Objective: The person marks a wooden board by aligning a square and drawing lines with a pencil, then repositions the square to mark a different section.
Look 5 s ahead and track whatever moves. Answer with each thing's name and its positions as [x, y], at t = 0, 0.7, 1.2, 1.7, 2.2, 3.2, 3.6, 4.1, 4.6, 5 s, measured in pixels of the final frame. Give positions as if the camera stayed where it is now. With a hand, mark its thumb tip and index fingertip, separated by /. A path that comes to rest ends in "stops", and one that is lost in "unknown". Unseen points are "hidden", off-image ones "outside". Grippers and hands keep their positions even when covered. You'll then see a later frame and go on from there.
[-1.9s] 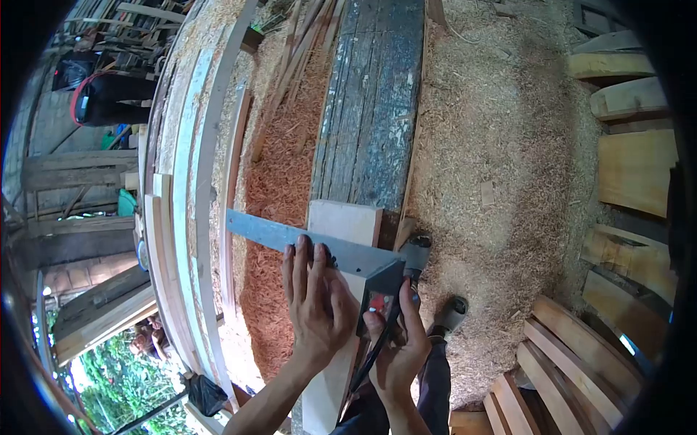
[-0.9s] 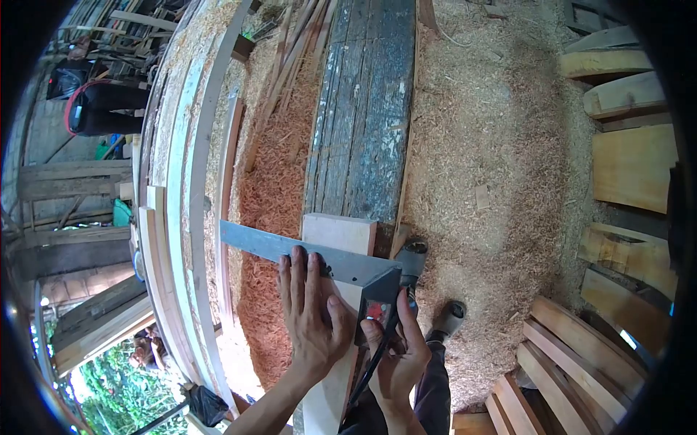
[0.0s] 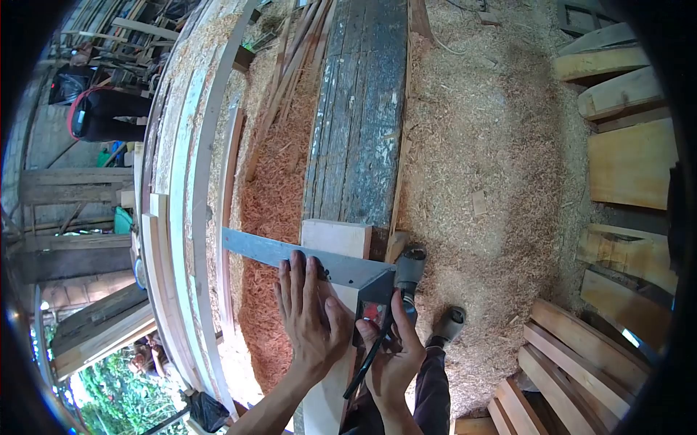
metal try square: [327, 266] [306, 259] [290, 260] [281, 257] stops
black pencil: [370, 357] [379, 347] [378, 346] [352, 248] [321, 238] [308, 244] [310, 247] [313, 248] [325, 252] [368, 263]
right hand: [360, 324]/[394, 292] [357, 332]/[395, 291] [368, 333]/[393, 291] [314, 259]/[317, 246] [301, 251]/[296, 237] [290, 255]/[283, 245] [291, 260]/[282, 249] [293, 259]/[285, 245] [306, 261]/[293, 250] [342, 270]/[328, 259]

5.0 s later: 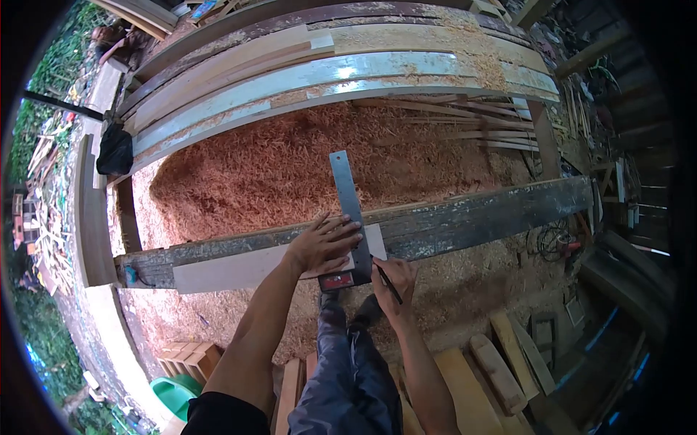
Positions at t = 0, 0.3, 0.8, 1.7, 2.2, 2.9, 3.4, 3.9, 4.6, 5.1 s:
metal try square: [352, 212] [351, 211] [351, 211] [351, 212] [354, 214] [342, 245] [341, 237] [347, 247] [358, 247] [359, 245]
black pencil: [387, 281] [390, 292] [393, 288] [381, 298] [374, 297] [358, 310] [357, 297] [344, 305] [353, 304] [353, 305]
left hand: [345, 259]/[359, 236] [345, 259]/[359, 235] [345, 259]/[359, 236] [345, 259]/[361, 237] [345, 258]/[361, 234] [311, 198]/[346, 215] [336, 249]/[345, 225] [343, 258]/[349, 231] [354, 259]/[359, 225] [355, 259]/[359, 225]
right hand: [376, 269]/[377, 259] [379, 279]/[380, 271] [378, 276]/[380, 267] [372, 277]/[382, 274] [362, 272]/[373, 272] [349, 285]/[358, 285] [350, 274]/[362, 274] [347, 281]/[359, 278] [361, 281]/[371, 278] [360, 280]/[367, 277]

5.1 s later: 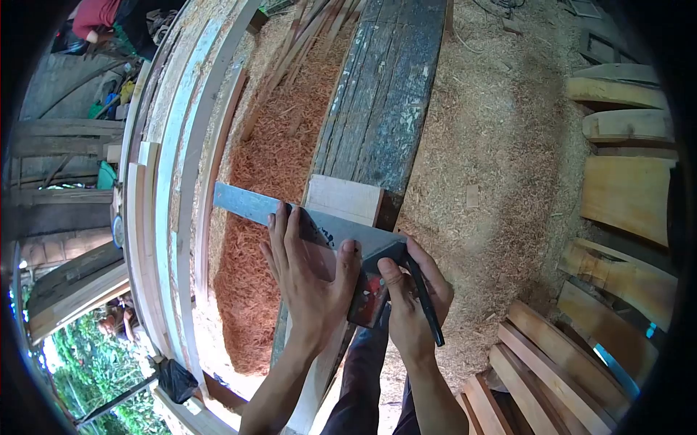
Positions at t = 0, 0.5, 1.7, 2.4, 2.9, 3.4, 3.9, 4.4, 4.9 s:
metal try square: [325, 228] [325, 230] [327, 224] [332, 215] [330, 213] [326, 213] [332, 216] [336, 211] [369, 369]
black pencil: [425, 299] [424, 301] [412, 289] [407, 205] [402, 218] [405, 218] [424, 226] [412, 302] [456, 432]
right hand: [385, 263]/[400, 241] [386, 266]/[402, 242] [388, 269]/[411, 232] [361, 203]/[362, 214] [354, 215]/[358, 213] [356, 215]/[361, 212] [382, 221]/[390, 214] [376, 280]/[385, 272] [419, 432]/[424, 417]

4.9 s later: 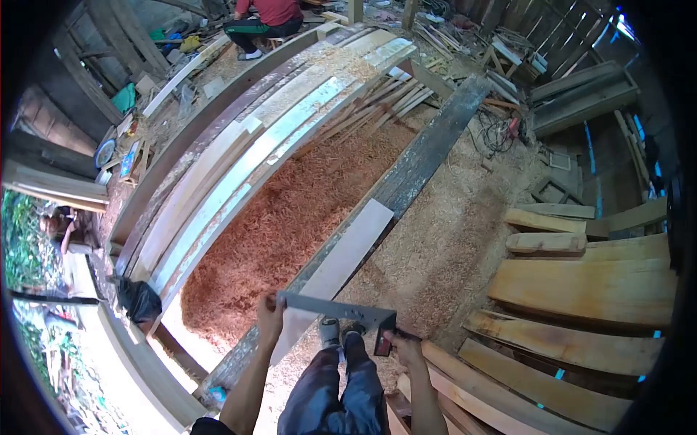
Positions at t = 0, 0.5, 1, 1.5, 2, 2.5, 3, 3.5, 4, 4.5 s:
metal try square: [346, 311] [348, 357] [380, 353] [416, 286] [426, 192] [417, 157] stops
black pencil: [405, 335] [412, 351] [436, 293] [454, 233] [465, 178] [434, 144] [421, 169] [380, 210] [351, 170] [347, 164]
pale wooden board: [331, 275] [331, 275] [331, 275] [331, 275] [331, 275] [331, 275] [331, 275] [325, 290] [304, 192] [277, 149]
left hand: [284, 296]/[276, 291] [281, 369]/[284, 368] [317, 380]/[316, 373] [346, 316]/[342, 310] [382, 228]/[368, 223] [401, 188]/[384, 192] [382, 241]/[359, 236] [352, 274]/[326, 248] [334, 202]/[287, 169] [282, 131]/[257, 136]
right hand: [386, 331]/[387, 326] [397, 356]/[397, 351] [425, 353]/[432, 335] [459, 291]/[465, 270] [465, 187]/[466, 172] [443, 148]/[439, 134] [415, 170]/[408, 161] [385, 215]/[369, 204] [332, 177]/[327, 161] [322, 164]/[291, 129]

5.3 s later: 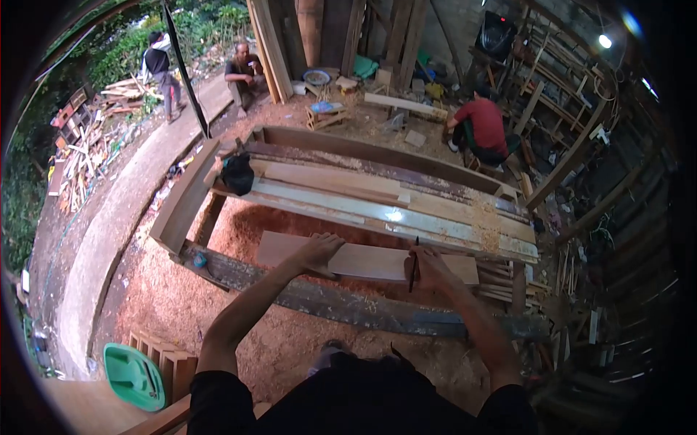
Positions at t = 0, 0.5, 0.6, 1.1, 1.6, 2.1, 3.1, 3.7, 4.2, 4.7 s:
metal try square: [439, 319] [439, 319] [439, 319] [439, 319] [439, 319] [439, 319] [448, 318] [442, 325] [439, 322] [465, 317]
black pencil: [414, 264] [360, 309] [357, 310] [363, 310] [376, 311] [433, 323] [485, 322] [471, 319] [475, 317] [468, 310]
pale wooden board: [367, 262] [333, 307] stops
left hand: [338, 278]/[344, 243] [305, 310]/[313, 285] [302, 313]/[309, 289] [302, 310]/[310, 291] [317, 308]/[314, 294] [368, 293]/[392, 299] [426, 305]/[422, 311] [423, 315]/[409, 311] [426, 318]/[413, 312] [456, 302]/[455, 308]
right hand: [403, 283]/[409, 245] [359, 316]/[361, 298] [356, 318]/[358, 298] [359, 311]/[360, 302] [368, 308]/[365, 309] [443, 316]/[423, 316] [480, 322]/[475, 325] [467, 328]/[469, 328] [468, 324]/[470, 325] [486, 314]/[487, 307]

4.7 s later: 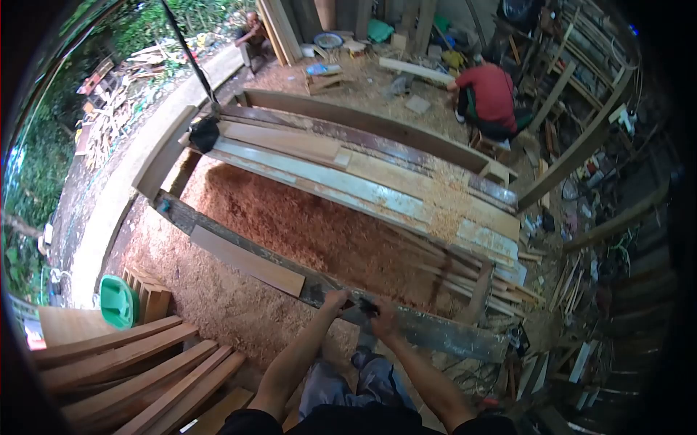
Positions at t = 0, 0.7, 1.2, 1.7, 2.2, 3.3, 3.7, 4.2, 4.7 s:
metal try square: [362, 304] [267, 269] [234, 267] [202, 261] [197, 237] [244, 273] [250, 259] [260, 261] [269, 260]
black pencil: [358, 297] [275, 260] [215, 246] [171, 234] [180, 204] [243, 247] [238, 251] [247, 271] [259, 275]
left hand: [347, 283]/[349, 291] [249, 295]/[257, 288] [199, 303]/[208, 299] [192, 287]/[206, 292] [191, 272]/[189, 268] [211, 295]/[216, 293] [223, 281]/[229, 280] [242, 283]/[246, 282] [253, 286]/[260, 286]
right hand: [365, 309]/[368, 301] [257, 246]/[262, 253] [233, 247]/[238, 255] [166, 254]/[171, 242] [179, 225]/[188, 221] [241, 256]/[245, 260] [241, 252]/[240, 247] [253, 269]/[241, 263] [264, 272]/[251, 266]

